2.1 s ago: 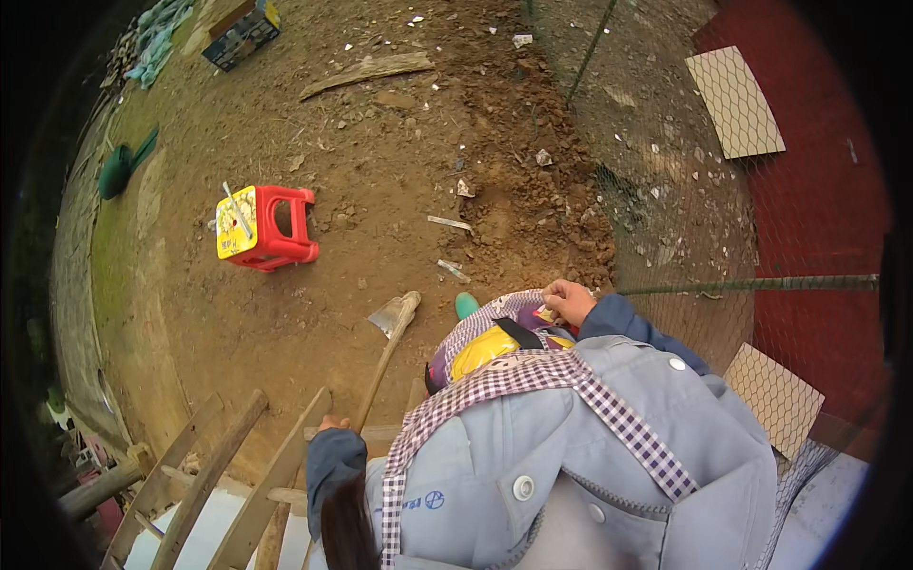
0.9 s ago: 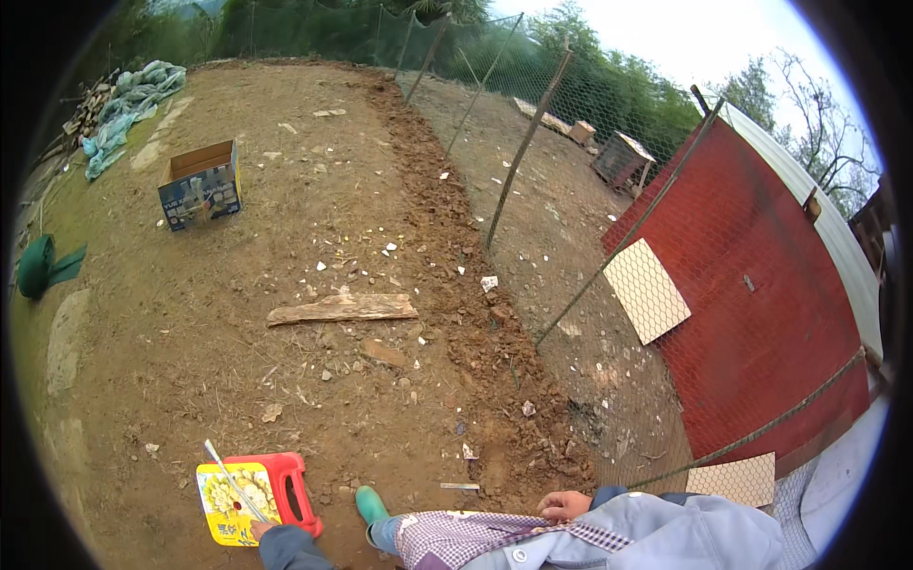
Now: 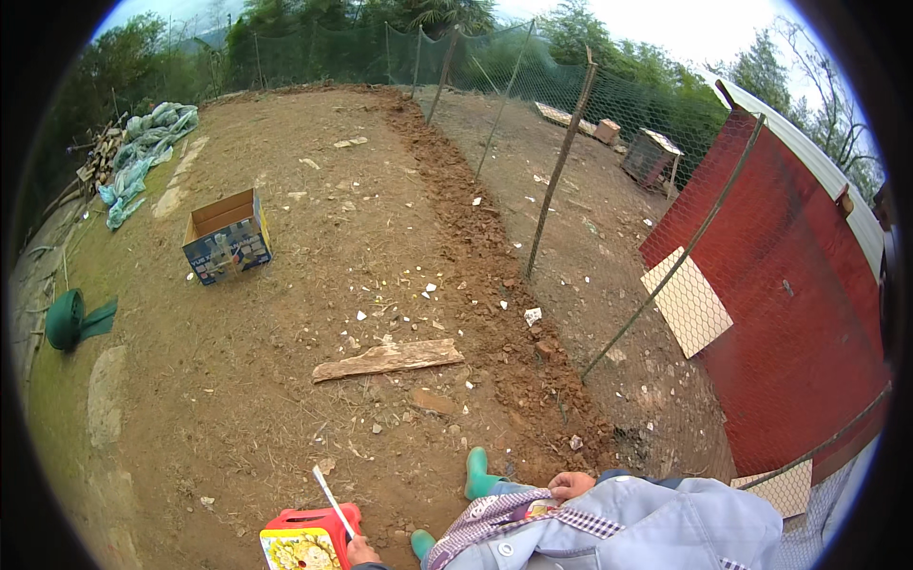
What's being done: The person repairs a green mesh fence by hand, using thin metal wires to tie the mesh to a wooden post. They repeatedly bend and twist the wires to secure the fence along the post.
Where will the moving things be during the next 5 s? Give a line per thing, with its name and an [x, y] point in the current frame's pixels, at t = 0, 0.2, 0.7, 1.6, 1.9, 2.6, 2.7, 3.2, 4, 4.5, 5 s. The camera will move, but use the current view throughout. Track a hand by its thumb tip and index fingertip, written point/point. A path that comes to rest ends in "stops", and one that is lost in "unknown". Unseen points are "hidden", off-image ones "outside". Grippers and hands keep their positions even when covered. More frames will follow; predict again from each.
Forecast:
bundle of thin metal wires: [337, 507] [477, 415] [506, 276] [432, 153] [455, 131] [447, 103] [445, 101] [450, 101] [450, 104] [438, 104] [435, 106]
left hand: [351, 535]/[363, 536] [443, 483]/[442, 484] [451, 360]/[442, 345] [426, 183]/[427, 184] [447, 159]/[450, 161] [446, 126]/[452, 132] [444, 123]/[450, 129] [448, 123]/[453, 128] [448, 123]/[453, 130] [438, 120]/[441, 125] [437, 121]/[442, 119]
right hand: [548, 492]/[546, 487] [526, 415]/[520, 408] [513, 288]/[506, 296] [446, 173]/[443, 174] [466, 152]/[464, 153] [468, 126]/[468, 130] [471, 120]/[471, 126] [485, 115]/[480, 118] [469, 116]/[467, 127] [456, 113]/[450, 119] [447, 99]/[439, 101]

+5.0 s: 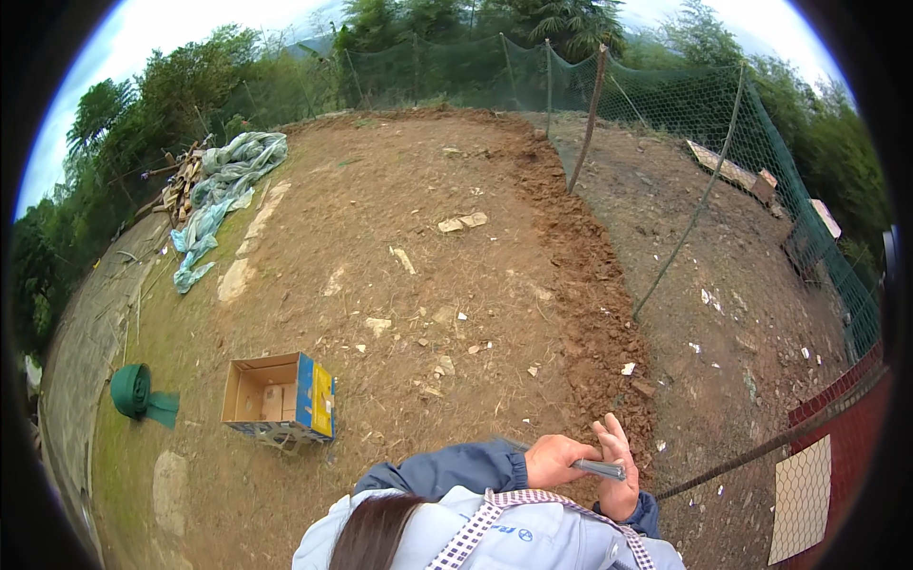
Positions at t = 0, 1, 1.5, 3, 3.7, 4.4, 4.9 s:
bundle of thin metal wires: [588, 465] [600, 455] [600, 469] [779, 425] stops
left hand: [585, 474]/[599, 461] [594, 464]/[621, 440] [679, 435]/[677, 428] [810, 445]/[808, 446] [847, 378]/[847, 382] stops
right hand: [623, 461]/[605, 435] [614, 449]/[611, 449] [651, 491]/[629, 488] [831, 502]/[832, 501] unknown

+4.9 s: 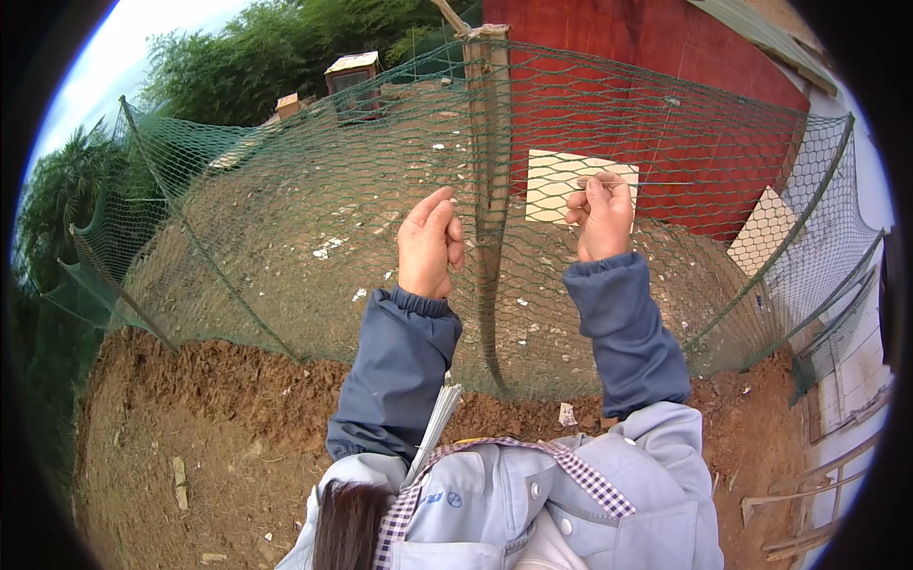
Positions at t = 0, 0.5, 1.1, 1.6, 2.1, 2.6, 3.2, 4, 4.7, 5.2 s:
single thin metal wire: [621, 182] [654, 217] [554, 169] [544, 258] [535, 244] [535, 261] [550, 274] [572, 75] hidden hidden
left hand: [446, 202]/[454, 191] [484, 209]/[465, 183] [532, 297]/[533, 290] [493, 309]/[503, 301] [510, 296]/[524, 301] [514, 294]/[527, 302] [512, 305]/[511, 315] [455, 287]/[463, 284] [472, 224]/[475, 226] [480, 225]/[484, 220]
right hand: [596, 180]/[597, 178] [635, 209]/[636, 202] [553, 223]/[547, 202] [555, 268]/[561, 253] [544, 243]/[530, 239] [541, 276]/[524, 257] [560, 287]/[525, 272] [592, 65]/[566, 73] [521, 67]/[517, 69] [510, 60]/[508, 61]

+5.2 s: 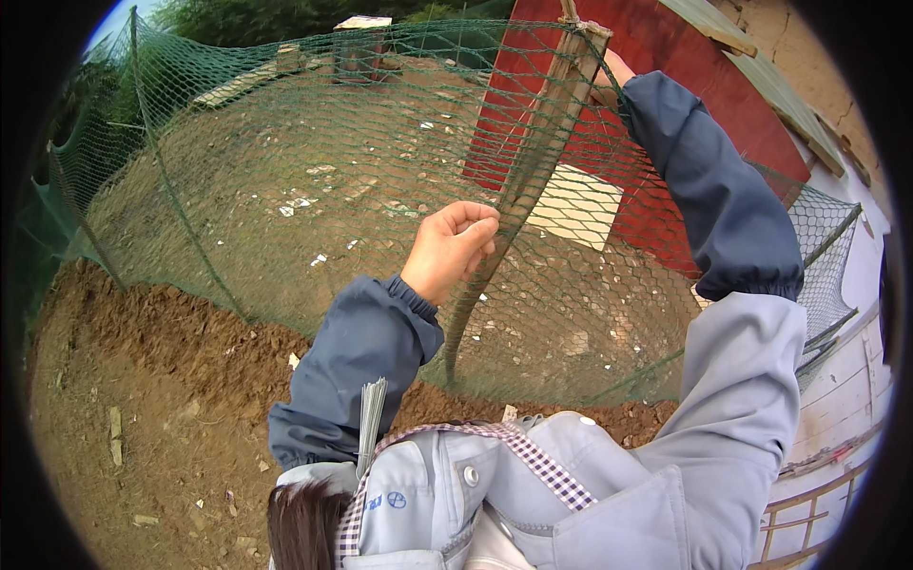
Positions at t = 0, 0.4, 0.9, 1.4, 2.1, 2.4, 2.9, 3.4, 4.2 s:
single thin metal wire: hidden hidden hidden [533, 93] [522, 115] [523, 118] [531, 123] stops
left hand: [494, 222]/[496, 217] [494, 219]/[489, 197] [499, 228]/[491, 196] [476, 218]/[479, 202] [486, 219]/[490, 200] [487, 221]/[491, 203] stops
right hand: [562, 60]/[558, 60] [564, 42]/[558, 41] [594, 15]/[590, 13] [553, 91]/[553, 93] [558, 99]/[557, 101] [560, 106]/[558, 108] [556, 112]/[555, 115] stops

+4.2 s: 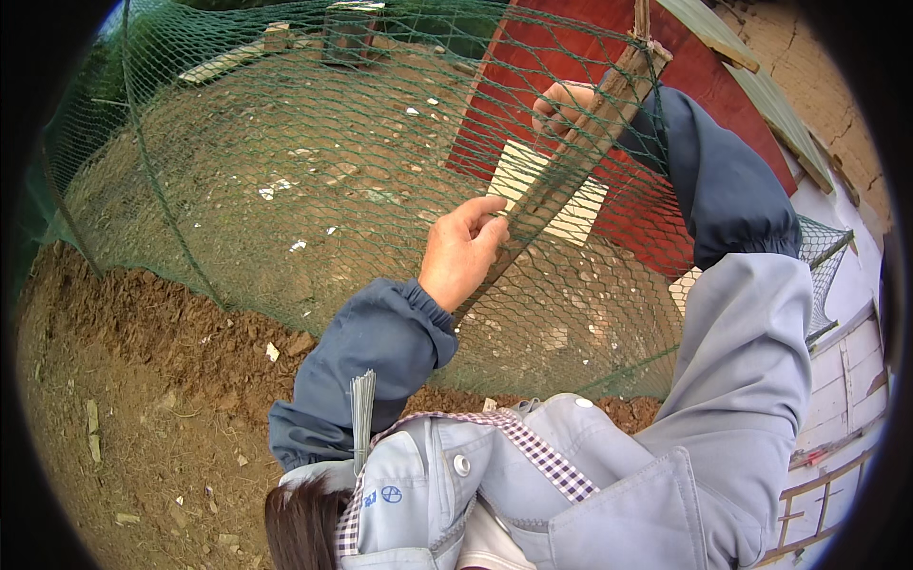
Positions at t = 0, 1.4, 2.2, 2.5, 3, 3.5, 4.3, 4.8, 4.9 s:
single thin metal wire: [539, 131] [520, 207] [544, 242] [530, 234] [523, 215] [539, 203] [516, 194] [502, 189] [507, 194]
left hand: [503, 224]/[502, 207] [513, 202]/[565, 232] [556, 277]/[552, 291] [538, 272]/[527, 270] [519, 263]/[517, 258] [506, 244]/[514, 251] [529, 210]/[526, 204] [497, 231]/[499, 219] [515, 236]/[518, 225]
right hand: [564, 120]/[560, 123] [567, 122]/[561, 126] [588, 292]/[573, 303] [558, 258]/[556, 256] [528, 230]/[523, 238] [551, 210]/[548, 217] [461, 240]/[472, 233] [454, 213]/[444, 202] [510, 241]/[501, 232]

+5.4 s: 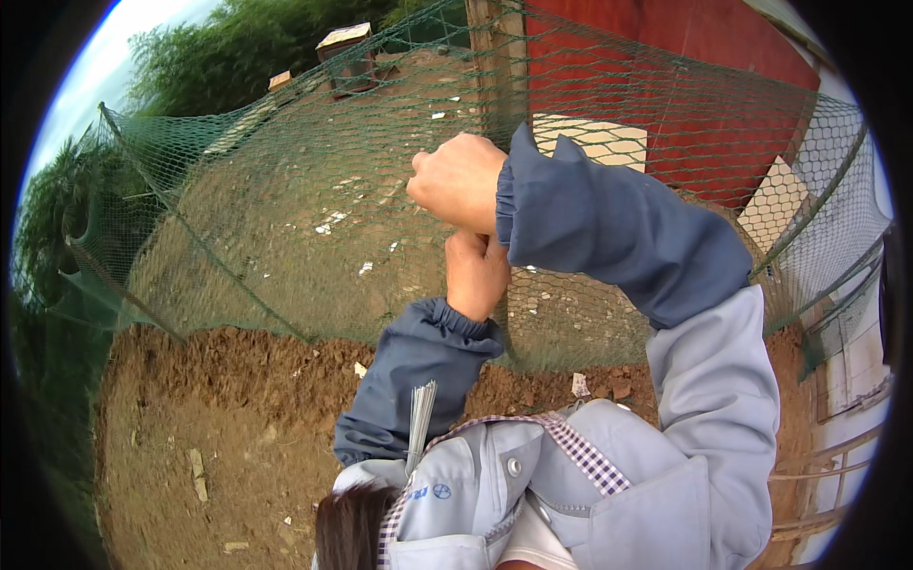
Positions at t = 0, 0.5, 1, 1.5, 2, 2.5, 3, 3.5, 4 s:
left hand: [504, 226]/[502, 243] [471, 200]/[484, 204] [445, 207]/[450, 210] [478, 221]/[475, 208] [491, 240]/[493, 221] [479, 219]/[472, 216] [487, 227]/[488, 216] [462, 199]/[465, 189] [455, 197]/[446, 188]
right hand: [442, 199]/[441, 192] [500, 241]/[504, 236] [531, 209]/[525, 202] [489, 212]/[494, 198] [502, 193]/[483, 183] [506, 200]/[506, 192] [501, 190]/[486, 194] [501, 193]/[491, 189] [507, 190]/[507, 185]

